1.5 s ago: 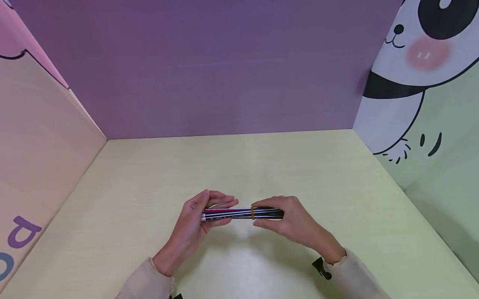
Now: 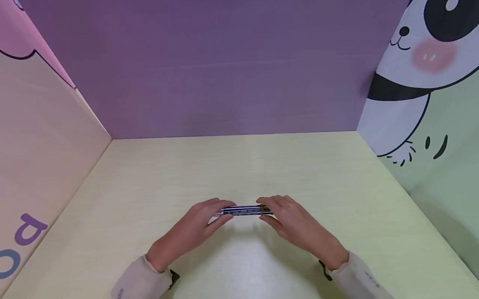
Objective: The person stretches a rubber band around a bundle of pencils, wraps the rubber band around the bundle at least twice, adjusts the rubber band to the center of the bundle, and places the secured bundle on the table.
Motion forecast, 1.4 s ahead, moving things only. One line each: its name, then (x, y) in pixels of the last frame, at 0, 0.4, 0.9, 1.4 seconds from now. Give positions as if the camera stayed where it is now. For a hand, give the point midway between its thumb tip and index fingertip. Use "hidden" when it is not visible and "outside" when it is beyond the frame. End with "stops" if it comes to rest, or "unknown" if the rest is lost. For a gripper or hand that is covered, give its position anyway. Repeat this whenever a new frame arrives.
rubber-banded bundle of pencils: (250, 211) (251, 198) (252, 180) (252, 190)
left hand: (229, 212) (226, 201) (225, 184) (224, 192)
right hand: (252, 210) (257, 198) (260, 183) (260, 191)

